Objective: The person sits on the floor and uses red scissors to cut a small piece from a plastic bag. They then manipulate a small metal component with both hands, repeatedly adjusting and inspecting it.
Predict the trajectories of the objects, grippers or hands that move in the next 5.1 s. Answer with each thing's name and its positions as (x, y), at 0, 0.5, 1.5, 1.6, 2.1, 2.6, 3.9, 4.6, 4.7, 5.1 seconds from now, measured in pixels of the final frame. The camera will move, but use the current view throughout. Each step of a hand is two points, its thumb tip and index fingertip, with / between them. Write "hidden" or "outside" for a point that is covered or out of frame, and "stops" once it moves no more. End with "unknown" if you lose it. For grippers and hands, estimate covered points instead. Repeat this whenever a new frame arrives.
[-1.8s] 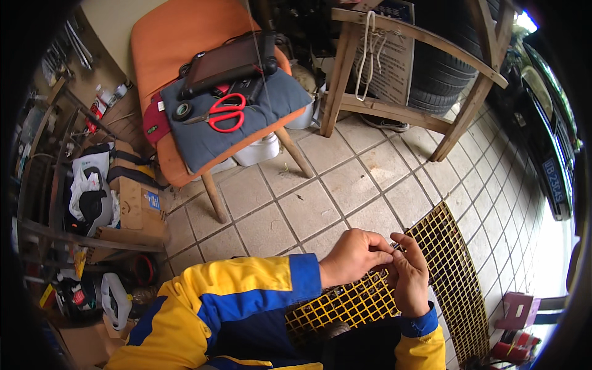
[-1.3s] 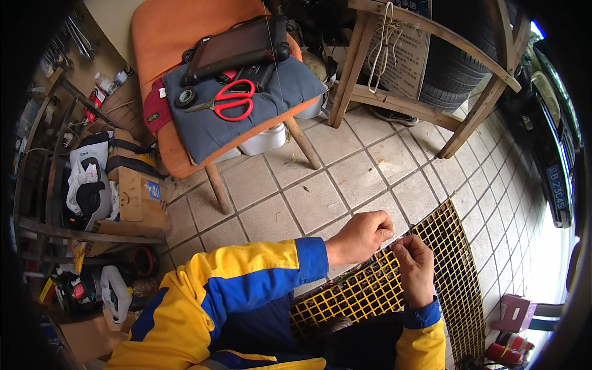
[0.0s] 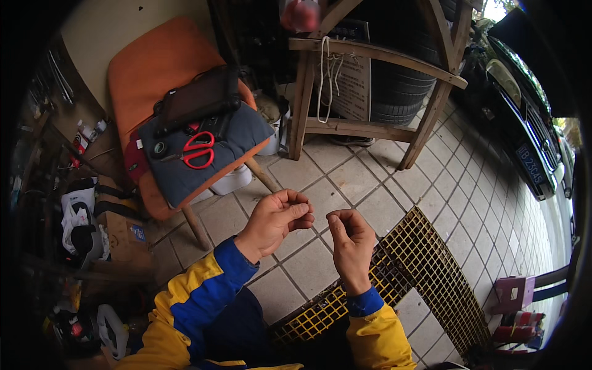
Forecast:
small metal component on a thin line: (319, 220) (331, 240) (335, 238) (336, 236) (336, 234) (333, 231) hidden hidden hidden hidden
left hand: (304, 208)/(306, 204) (314, 222)/(320, 218) (325, 228)/(331, 226) (326, 229)/(331, 227) (332, 233)/(335, 231) (332, 228)/(333, 229) (321, 231)/(325, 228) (326, 232)/(326, 230) (325, 230)/(326, 228) (324, 226)/(325, 224)
right hand: (332, 217)/(331, 218) (342, 244)/(343, 246) (341, 238)/(343, 242) (341, 237)/(343, 241) (338, 238)/(339, 239) (330, 233)/(329, 234) (359, 222)/(354, 225) (360, 219)/(354, 219) (357, 221)/(352, 221) (354, 224)/(350, 225)

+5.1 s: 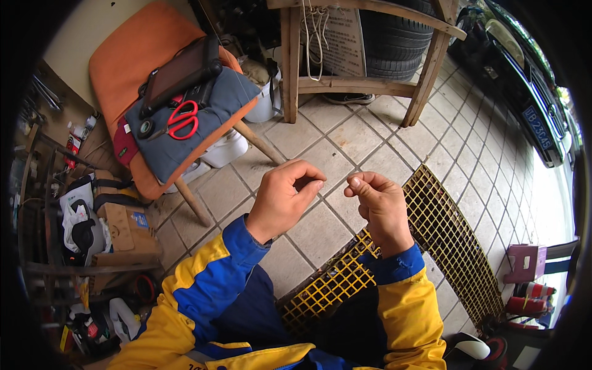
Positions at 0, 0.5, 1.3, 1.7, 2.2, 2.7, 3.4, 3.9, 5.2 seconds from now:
small metal component on a thin line: hidden (312, 204) hidden hidden (331, 193) (331, 194) (322, 189) (316, 183) (326, 192)
left hand: (320, 182)/(320, 180) (323, 189)/(326, 189) (321, 193)/(322, 187) (322, 192)/(322, 188) (324, 191)/(323, 188) (328, 192)/(326, 187) (321, 175)/(321, 181) (312, 167)/(312, 175) (305, 160)/(311, 169)
right hand: (354, 178)/(350, 179) (368, 174)/(364, 174) (346, 199)/(349, 195) (345, 199)/(347, 196) (342, 197)/(347, 197) (339, 197)/(344, 195) (335, 201)/(338, 197) (339, 206)/(344, 200) (342, 202)/(347, 197)

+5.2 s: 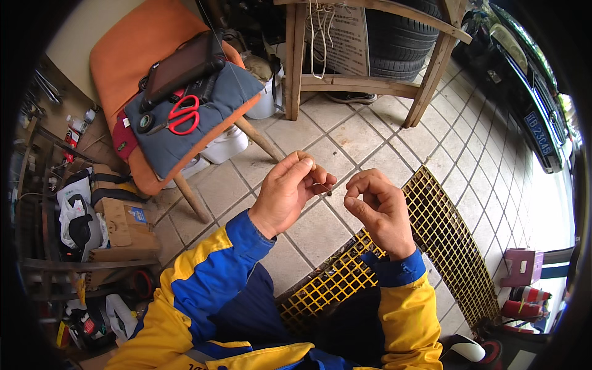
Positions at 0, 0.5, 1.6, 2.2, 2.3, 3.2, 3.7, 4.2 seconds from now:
small metal component on a thin line: (329, 192) (344, 187) (313, 166) (322, 177) (324, 180) (350, 166) (357, 162) (356, 164)
left hand: (308, 159)/(314, 168) (328, 159)/(336, 168) (314, 122)/(314, 129) (315, 128)/(319, 137) (319, 131)/(326, 137) (345, 171)/(350, 160) stops
right hand: (345, 202)/(350, 197) (351, 177)/(351, 180) (328, 162)/(330, 163) (333, 170)/(335, 169) (333, 170)/(335, 169) (355, 147)/(349, 154) (367, 151)/(361, 155) (373, 147)/(369, 152)

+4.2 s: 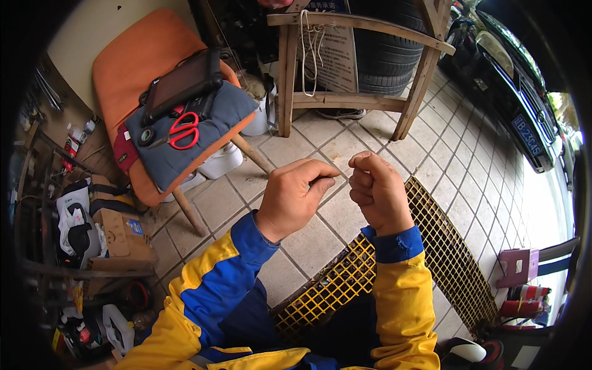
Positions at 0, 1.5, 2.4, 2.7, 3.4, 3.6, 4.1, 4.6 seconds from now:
small metal component on a thin line: (343, 175) hidden hidden hidden hidden hidden hidden (329, 180)
left hand: (331, 180)/(334, 172) (328, 183)/(325, 179) (329, 186)/(328, 182) (331, 197)/(329, 200) (325, 189)/(326, 191) (321, 185)/(321, 186) (327, 200)/(325, 199) (322, 175)/(325, 182)
right hand: (359, 160)/(355, 164) (354, 164)/(348, 168) (355, 164)/(350, 168) (351, 167)/(347, 165) (355, 168)/(348, 166) (353, 167)/(347, 166) (352, 168)/(345, 167) (336, 194)/(335, 177)

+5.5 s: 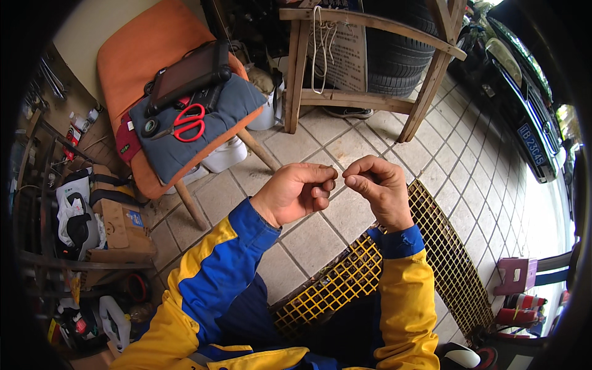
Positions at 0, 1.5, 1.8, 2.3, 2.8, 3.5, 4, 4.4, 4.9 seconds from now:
left hand: (327, 167)/(332, 174) (316, 174)/(319, 172) (315, 178)/(315, 173) (322, 174)/(325, 175) (329, 194)/(332, 199) (336, 228)/(341, 227) (335, 220)/(344, 212) (336, 188)/(340, 190) (329, 182)/(336, 175)
right hand: (345, 180)/(346, 175) (352, 165)/(348, 170) (353, 173)/(348, 174) (365, 172)/(365, 177) (372, 175)/(368, 181) (365, 163)/(360, 164) (364, 168)/(358, 170) (370, 164)/(367, 168) (366, 165)/(362, 168)

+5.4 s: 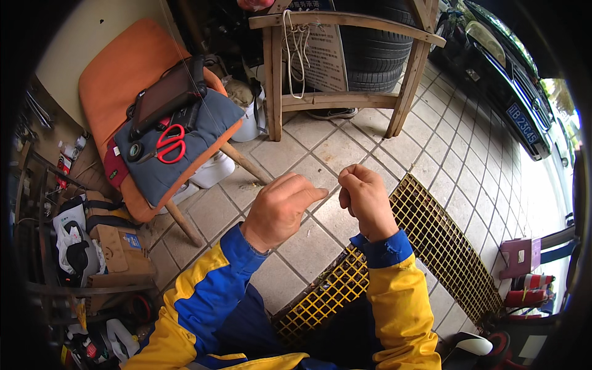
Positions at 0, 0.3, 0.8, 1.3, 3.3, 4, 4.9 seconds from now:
small metal component on a thin line: hidden hidden (314, 209) (308, 209) (325, 195) (315, 206) (304, 204)
left hand: (308, 197)/(325, 190) (314, 197)/(319, 193) (308, 199)/(313, 205) (304, 193)/(312, 199) (314, 201)/(318, 196) (309, 199)/(314, 203) (302, 189)/(310, 194)
right hand: (342, 175)/(338, 180) (339, 179)/(335, 185) (325, 200)/(323, 191) (313, 203)/(311, 196) (328, 186)/(322, 189) (320, 208)/(316, 191) (315, 202)/(314, 191)

